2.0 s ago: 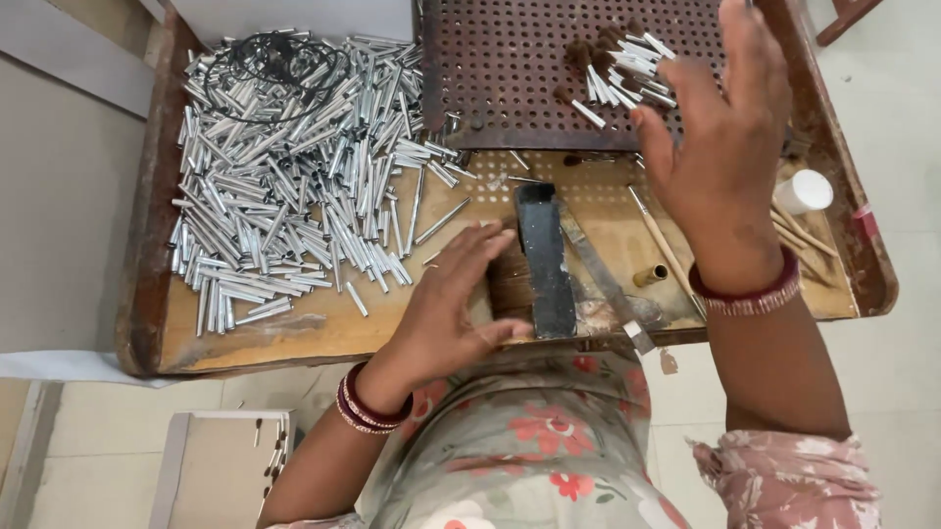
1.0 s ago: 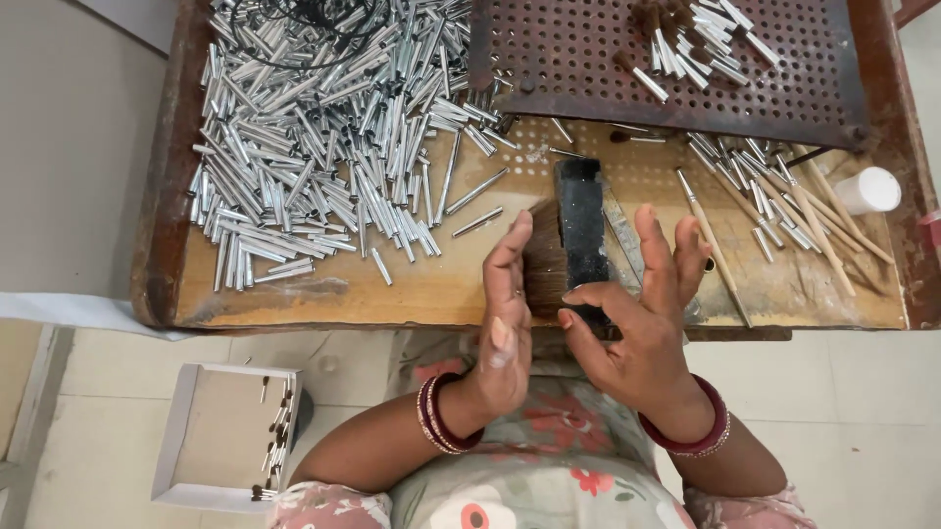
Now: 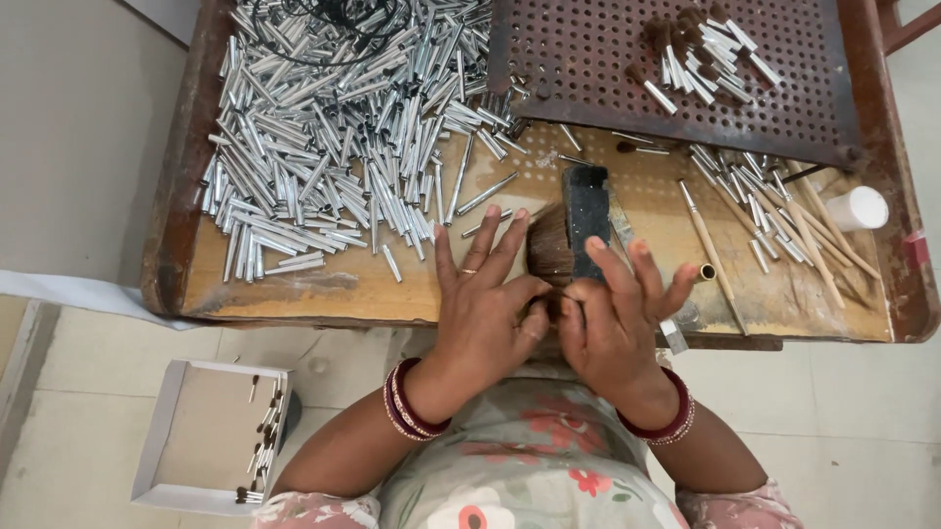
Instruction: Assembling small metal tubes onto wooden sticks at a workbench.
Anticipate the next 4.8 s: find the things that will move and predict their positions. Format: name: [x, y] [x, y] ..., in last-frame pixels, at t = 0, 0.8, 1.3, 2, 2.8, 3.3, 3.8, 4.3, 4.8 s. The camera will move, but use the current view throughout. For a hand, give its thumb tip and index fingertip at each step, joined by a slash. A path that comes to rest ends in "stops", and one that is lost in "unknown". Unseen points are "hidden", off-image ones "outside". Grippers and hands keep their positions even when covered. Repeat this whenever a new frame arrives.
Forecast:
short brass tube mould: [703, 273] [703, 273] [721, 270] [727, 263] [724, 287] [723, 290] [718, 278] [702, 277] [702, 277]
small tuft of brown bristles: [554, 294] [624, 336] [714, 271] hidden hidden hidden hidden [720, 286] [700, 337]
left hand: [541, 311]/[542, 290] [619, 342]/[612, 346] [717, 305]/[758, 228] [687, 288]/[755, 207] [534, 231]/[518, 223] [532, 240]/[518, 217] [536, 240]/[521, 214] [640, 297]/[633, 264] [692, 334]/[680, 338]
right hand: [572, 297]/[579, 295] [638, 342]/[648, 333] [734, 270]/[729, 266] [675, 321]/[744, 251] [685, 277]/[710, 269] [679, 280]/[705, 277] [680, 282]/[711, 269] [727, 288]/[726, 291] [730, 355]/[712, 340]

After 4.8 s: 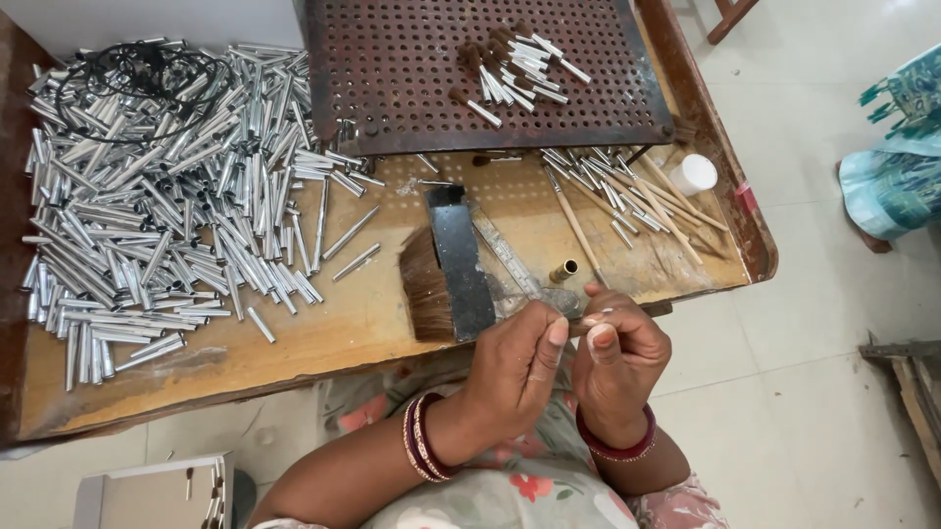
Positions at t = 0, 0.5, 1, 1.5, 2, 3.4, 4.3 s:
small tuft of brown bristles: [575, 328] [554, 331] [534, 334] [573, 315] [579, 315] [535, 342] hidden
left hand: [563, 328]/[559, 333] [518, 322]/[514, 334] [532, 344]/[530, 351] [344, 218]/[353, 201] [345, 192]/[353, 177] [510, 345]/[515, 330] [517, 353]/[511, 343]
right hand: [602, 337]/[592, 325] [644, 309]/[656, 297] [534, 355]/[543, 331] [587, 304]/[587, 307] [594, 310]/[597, 307] [550, 341]/[549, 334] [546, 405]/[559, 317]

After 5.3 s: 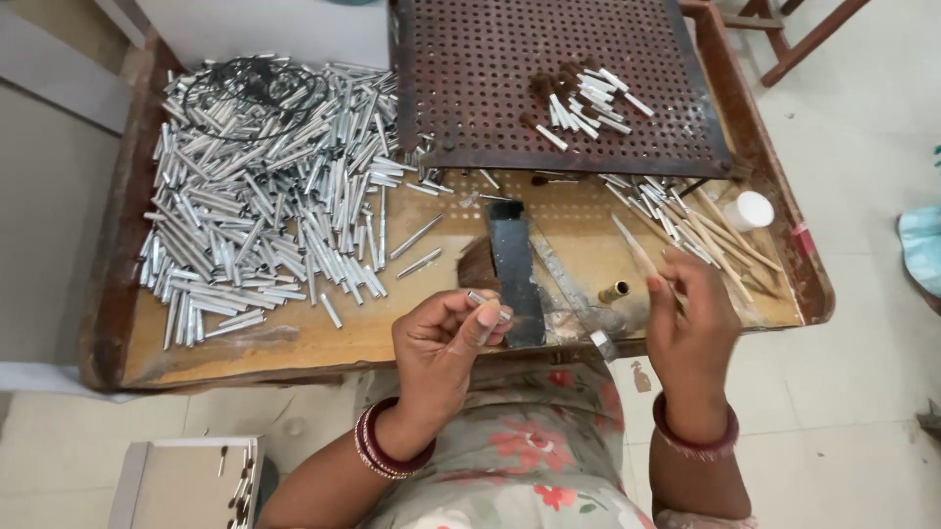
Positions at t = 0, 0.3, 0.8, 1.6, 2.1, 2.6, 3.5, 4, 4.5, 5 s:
wooden stick with metal tip: [651, 272] [568, 346] [626, 284] [635, 255] stops
small tuft of brown bristles: hidden hidden [484, 306] hidden hidden [562, 362] [604, 344] hidden hidden hidden
silver metal ferrule tube: [487, 303] [486, 303] [505, 315] [565, 377] [565, 379] [571, 382] [621, 357] [618, 196] hidden hidden
left hand: [488, 309]/[492, 301] [483, 309]/[487, 299] [512, 324]/[506, 326] [544, 355]/[546, 358] [544, 360]/[548, 360] [569, 391]/[560, 386] [576, 407]/[556, 384] [476, 308]/[476, 276] [511, 349]/[456, 250] [440, 339]/[427, 298]
right hand: [648, 281]/[662, 280] [586, 358]/[602, 352] [630, 306]/[640, 296] [560, 384]/[573, 371] [558, 388]/[573, 377] [548, 427]/[559, 403] [629, 379]/[623, 367] [623, 228]/[629, 210] [523, 329]/[529, 312] [480, 330]/[487, 328]

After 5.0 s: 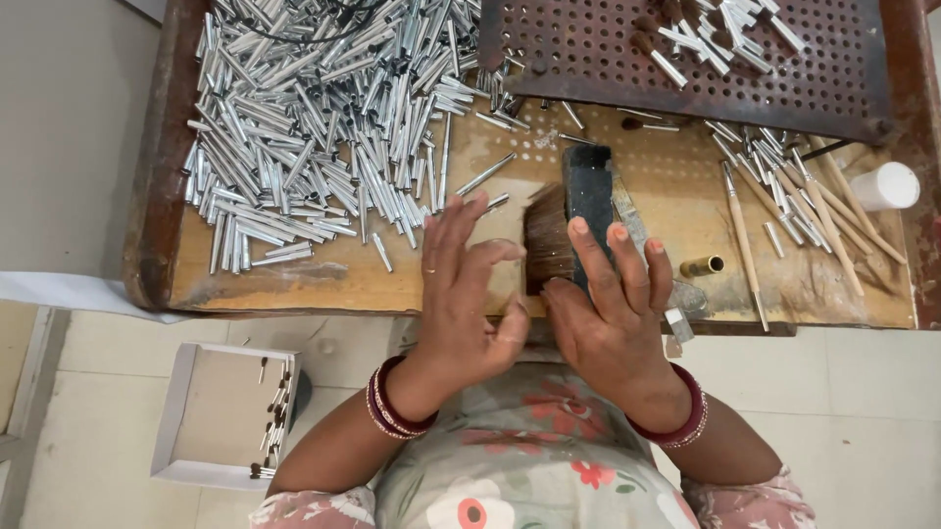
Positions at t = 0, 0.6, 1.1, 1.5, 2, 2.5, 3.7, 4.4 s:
short brass tube mould: [701, 266] [701, 266] [701, 266] [701, 266] [701, 266] [701, 266] [731, 271] [714, 260]
small tuft of brown bristles: hidden [567, 284] [617, 322] [731, 306] [724, 274] hidden hidden [718, 265]
left hand: [512, 292]/[508, 245] [541, 297]/[543, 278] [617, 325]/[599, 331] [630, 335]/[613, 337] [688, 294]/[745, 222] [684, 276]/[711, 205] [530, 237]/[513, 217] [579, 258]/[565, 237]
right hand: [551, 288]/[558, 287] [588, 282]/[598, 277] [619, 332]/[632, 318] [747, 312]/[741, 303] [728, 272]/[726, 270] [677, 322]/[752, 246] [682, 269]/[709, 269] [722, 257]/[731, 261]

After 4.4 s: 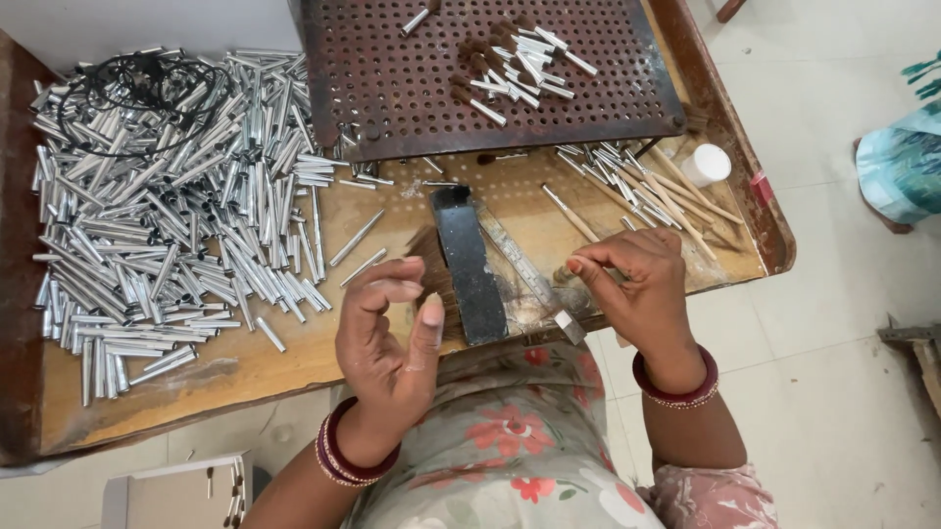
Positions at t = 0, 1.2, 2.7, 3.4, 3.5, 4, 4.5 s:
wooden stick with metal tip: [579, 222] [579, 222] [579, 222] [579, 222] [579, 222] [579, 222] [599, 227]
small tuft of brown bristles: [573, 269] [556, 327] [554, 352] [544, 348] [543, 348] hidden hidden
silver metal ferrule tube: hidden hidden [536, 349] [522, 348] [523, 350] [527, 355] [472, 314]
left hand: [434, 304]/[413, 290] [521, 323]/[520, 319] [505, 356]/[521, 337] [486, 357]/[501, 339] [489, 357]/[502, 340] [520, 365]/[514, 351] [474, 322]/[471, 310]
right hand: [574, 262]/[583, 262] [572, 327]/[577, 326] [566, 351]/[560, 341] [567, 383]/[569, 325] [560, 356]/[565, 333] [558, 416]/[551, 328] [600, 225]/[613, 221]

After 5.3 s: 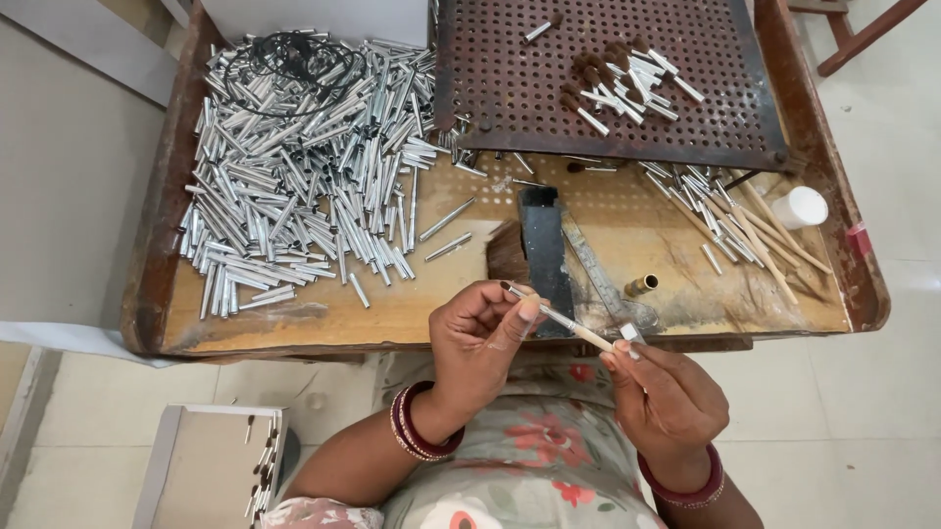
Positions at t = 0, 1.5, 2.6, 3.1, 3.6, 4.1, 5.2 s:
wooden stick with metal tip: [600, 341] [671, 276] stops
small tuft of brown bristles: [506, 285] [580, 363] [633, 367] [633, 360] [625, 377] [613, 152] hidden
silver metal ferrule tube: [526, 298] [594, 382] [650, 392] [651, 386] [635, 405] [630, 166] hidden
left hand: [529, 307]/[529, 304] [572, 360]/[578, 353] [599, 421]/[579, 402] [601, 419]/[582, 396] [625, 401]/[627, 403] [502, 282]/[492, 247] [479, 347]/[469, 302]
right hand: [610, 351]/[625, 347] [590, 393]/[597, 382] [656, 396]/[653, 385] [657, 393]/[652, 379] [622, 415]/[641, 410] [638, 191]/[645, 190] [514, 332]/[522, 328]

